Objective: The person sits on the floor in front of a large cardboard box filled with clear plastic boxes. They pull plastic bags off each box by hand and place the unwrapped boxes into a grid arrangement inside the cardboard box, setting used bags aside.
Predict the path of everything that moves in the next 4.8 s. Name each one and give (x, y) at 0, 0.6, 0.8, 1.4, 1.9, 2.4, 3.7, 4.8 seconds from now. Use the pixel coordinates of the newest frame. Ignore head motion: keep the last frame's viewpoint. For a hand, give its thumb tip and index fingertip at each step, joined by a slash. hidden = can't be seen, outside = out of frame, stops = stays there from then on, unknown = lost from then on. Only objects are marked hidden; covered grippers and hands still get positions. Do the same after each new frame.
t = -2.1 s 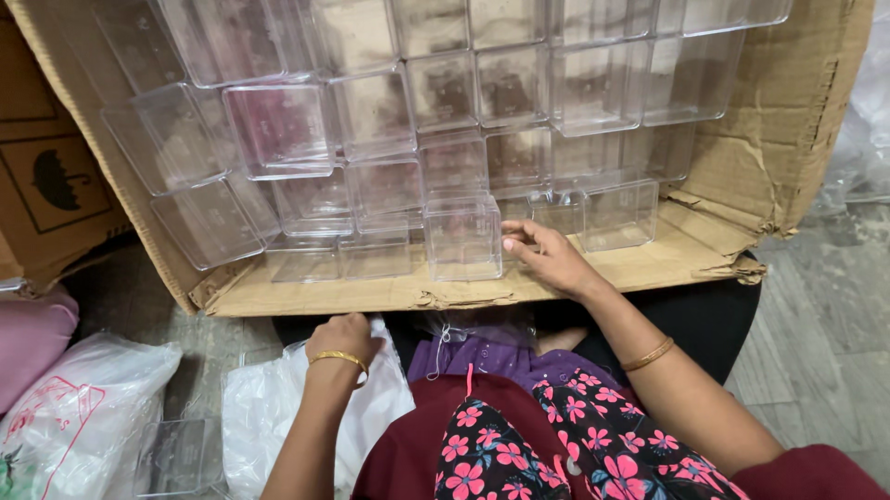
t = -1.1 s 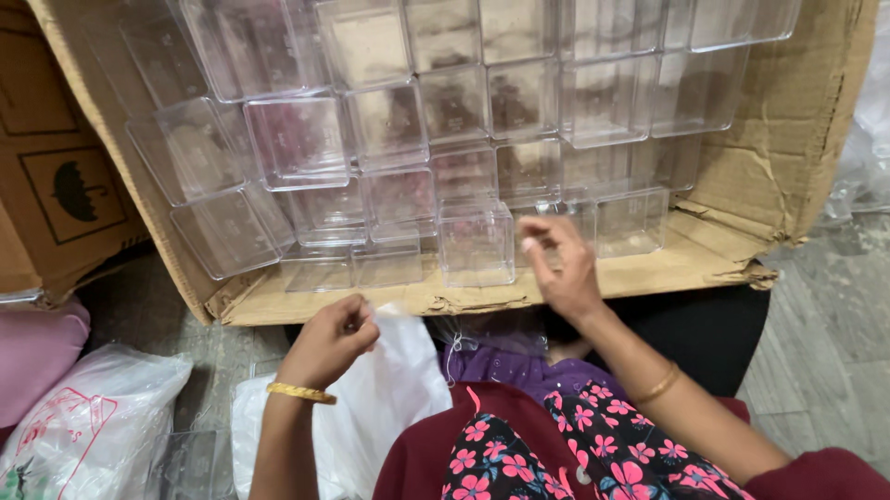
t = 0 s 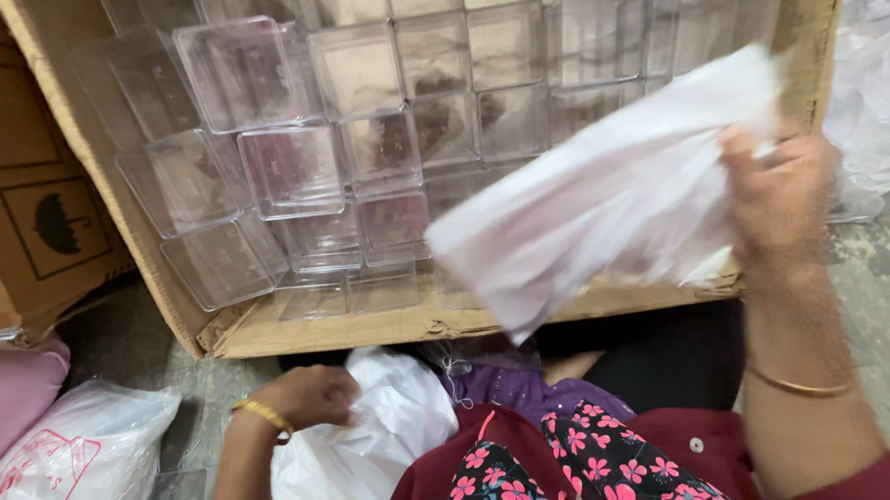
large stack of white plastic bags: (364, 431) (305, 407) stops
small bunch of white plastic bags: (612, 194) (466, 325) (464, 329) (451, 356) (466, 356) (473, 353) (472, 366) (477, 386)
clear plastic box: (475, 253) (475, 253) (475, 253) (475, 253) (475, 253) (475, 253) (475, 253) (522, 290)
left hand: (355, 419)/(351, 386) (443, 267)/(447, 279) (450, 272)/(452, 278) (453, 265)/(455, 259) (442, 247)/(447, 246) (450, 251)/(436, 251) (462, 271)/(477, 277) (477, 253)/(480, 255)
right hand: (714, 131)/(711, 138) (461, 464)/(437, 436) (456, 437)/(432, 396) (485, 268)/(482, 271) (501, 272)/(502, 276) (517, 262)/(511, 258) (540, 267)/(522, 256) (572, 236)/(562, 244)

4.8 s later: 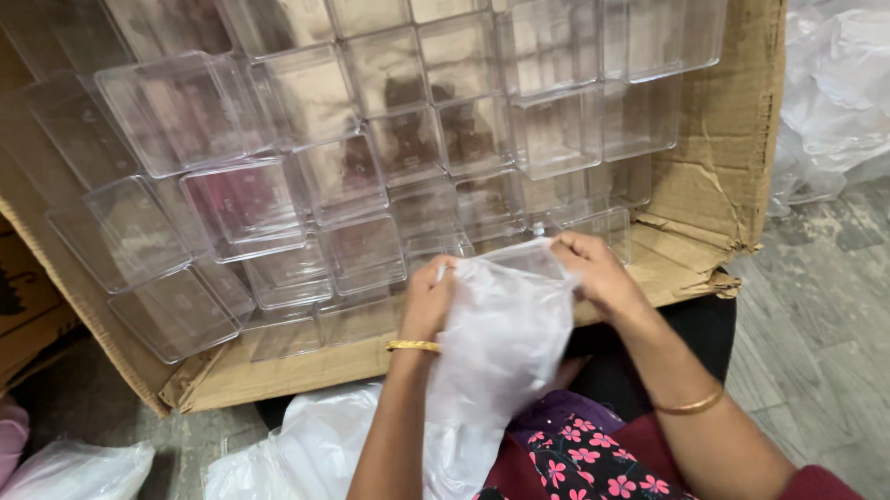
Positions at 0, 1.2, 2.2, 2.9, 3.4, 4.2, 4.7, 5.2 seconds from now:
small bunch of white plastic bags: (466, 410) (570, 309) (563, 320) (539, 347) (541, 368) (561, 370) (616, 344) (613, 327)
thin translucent plastic bag: (508, 326) (859, 245) (785, 244) (785, 244) (785, 244) (785, 244) hidden hidden
thin translucent plastic bag: hidden hidden hidden (612, 293) (624, 307) (692, 363) (818, 235) (816, 216)
clear plastic box: (503, 306) (855, 252) hidden hidden hidden hidden hidden hidden
clear plastic box: (601, 232) (601, 232) (601, 232) (601, 232) (614, 266) (682, 387) (815, 243) hidden
left hand: (454, 271)/(458, 272) (575, 221)/(581, 221) (586, 244)/(576, 252) (561, 250)/(544, 261) (569, 232)/(567, 230) (624, 265)/(620, 281) (619, 273)/(620, 260) (607, 250)/(616, 248)
right hand: (549, 245)/(540, 253) outside (609, 262)/(597, 257) (710, 246)/(694, 241) (671, 222)/(666, 217) (720, 329)/(673, 329) outside/(865, 270) (807, 209)/(810, 204)

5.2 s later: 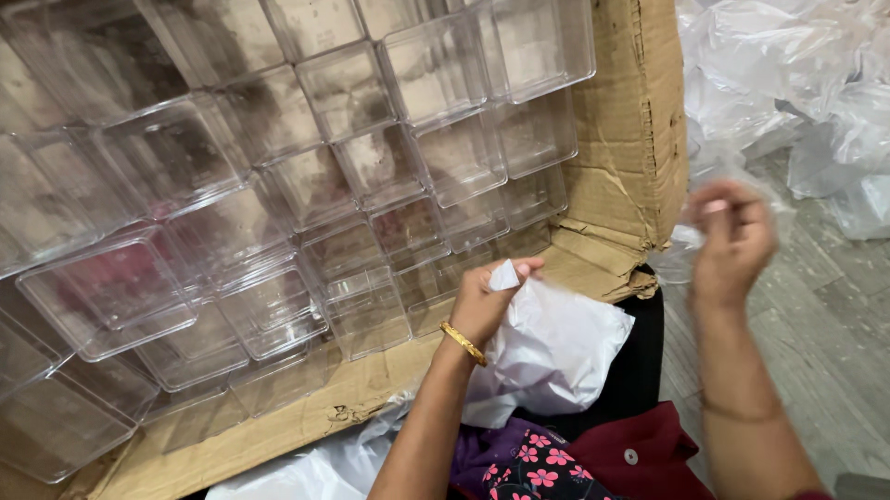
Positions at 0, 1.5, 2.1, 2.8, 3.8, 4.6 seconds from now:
small bunch of white plastic bags: (545, 347) (382, 419) (388, 434) (449, 415) (501, 369) (482, 355)
thin translucent plastic bag: hidden (410, 375) (433, 373) (469, 330) (711, 174) (712, 192)
clear plastic box: (369, 317) (389, 341) (432, 402) (478, 357) (714, 178) hidden
left hand: (528, 269)/(539, 264) (340, 319)/(327, 295) (358, 284)/(355, 294) (405, 247)/(407, 247) (508, 251)/(518, 248) (473, 242)/(481, 234)
right hand: (708, 203)/(710, 197) (419, 284)/(396, 272) (441, 259)/(428, 257) (478, 213)/(454, 218) (749, 188)/(749, 170) (526, 253)/(516, 246)

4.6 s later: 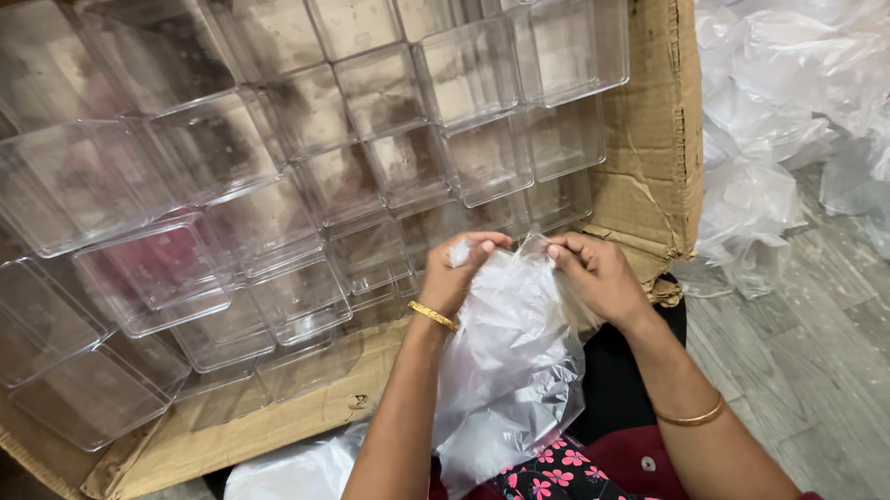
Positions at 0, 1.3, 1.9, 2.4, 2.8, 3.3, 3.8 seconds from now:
small bunch of white plastic bags: (501, 354) (482, 213) (472, 263) (432, 308) (400, 324) (506, 324) (493, 354)
thin translucent plastic bag: (528, 312) (577, 150) (525, 220) (522, 257) (540, 328) (788, 174) (739, 181)
clear plastic box: (488, 161) hidden (526, 194) (523, 243) (546, 369) (784, 196) (747, 182)
left hand: (496, 242)/(505, 235) (499, 70)/(501, 63) (485, 141)/(493, 143) (461, 178)/(456, 172) (509, 183)/(500, 201) (527, 247)/(533, 251) (520, 307)/(530, 300)
right hand: (549, 255)/(538, 248) (616, 27)/outside (598, 165)/(582, 152) (549, 201)/(533, 193) (560, 241)/(520, 247) (873, 220)/(841, 184) (634, 216)/(654, 185)

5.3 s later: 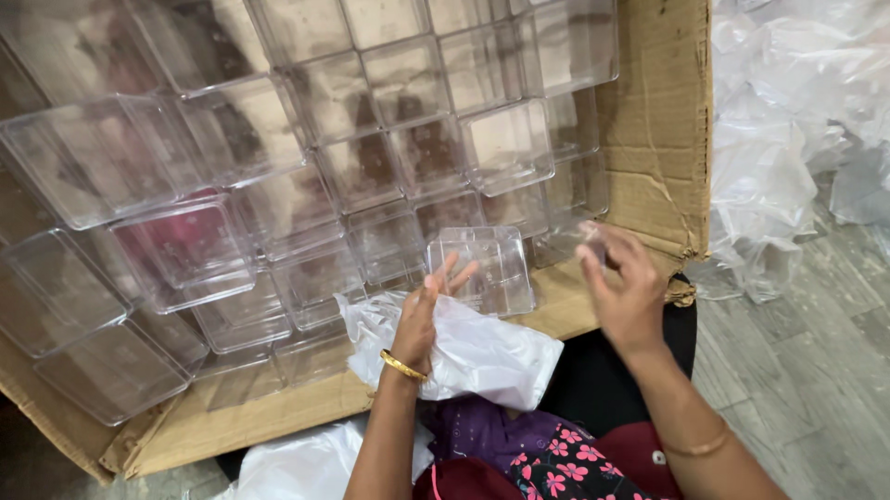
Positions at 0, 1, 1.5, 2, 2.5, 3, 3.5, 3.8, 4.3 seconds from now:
small bunch of white plastic bags: (466, 350) (473, 354) (473, 354) (461, 320) (461, 451) (476, 416) (432, 413) (408, 392) (377, 412)
thin translucent plastic bag: hidden hidden hidden hidden hidden hidden (527, 392) (541, 345) (558, 356)
clear plastic box: (483, 272) (507, 267) (520, 275) (528, 286) (535, 296) (535, 296) (535, 296) (542, 308) (552, 327)
left hand: (427, 276)/(456, 257) (476, 262)/(478, 267) (481, 275)/(493, 265) (439, 255)/(477, 270) (401, 324)/(462, 348) (462, 336)/(464, 330) (440, 319)/(441, 341) (483, 290)/(466, 287) (503, 299)/(511, 308)
right hand: (584, 257)/(589, 234) (522, 328)/(532, 214) (523, 339)/(527, 222) (533, 319)/(522, 271) (487, 411)/(472, 386) (511, 352)/(501, 349) (560, 357)/(552, 381) (608, 273)/(595, 258) (612, 291)/(597, 284)

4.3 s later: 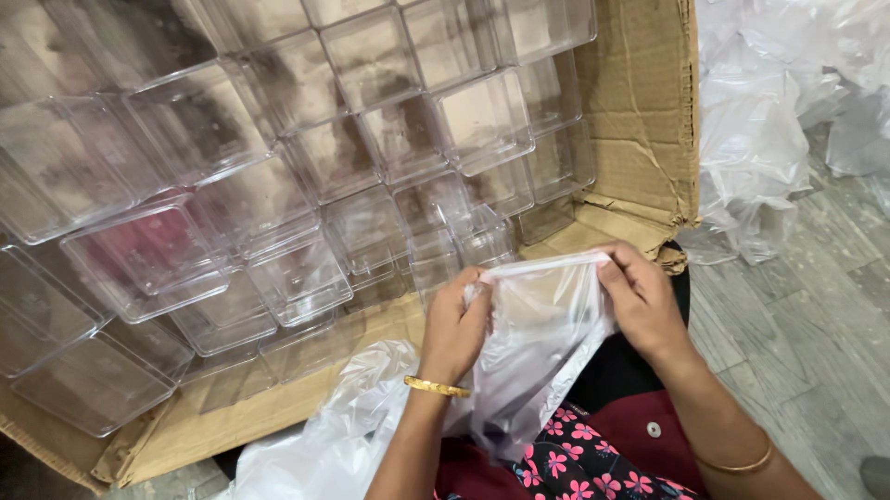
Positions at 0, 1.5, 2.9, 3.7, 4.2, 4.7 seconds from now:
small bunch of white plastic bags: (369, 403) (515, 333) (422, 368) (426, 390) (436, 387) (493, 394)
thin translucent plastic bag: (535, 340) (758, 121) stops
thin translucent plastic bag: hidden hidden (499, 339) (466, 325) (439, 317) (424, 335)
clear plastic box: (487, 239) (487, 239) (487, 239) (462, 273) (437, 339) (411, 344)
left hand: (488, 280)/(497, 289) (515, 254)/(525, 245) (458, 284)/(442, 290) (416, 256)/(435, 248) (397, 254)/(413, 262) (462, 269)/(470, 274)
right hand: (600, 264)/(585, 257) (747, 85)/(766, 57) (547, 242)/(541, 241) (498, 249)/(495, 240) (458, 238)/(457, 242) (506, 242)/(481, 248)

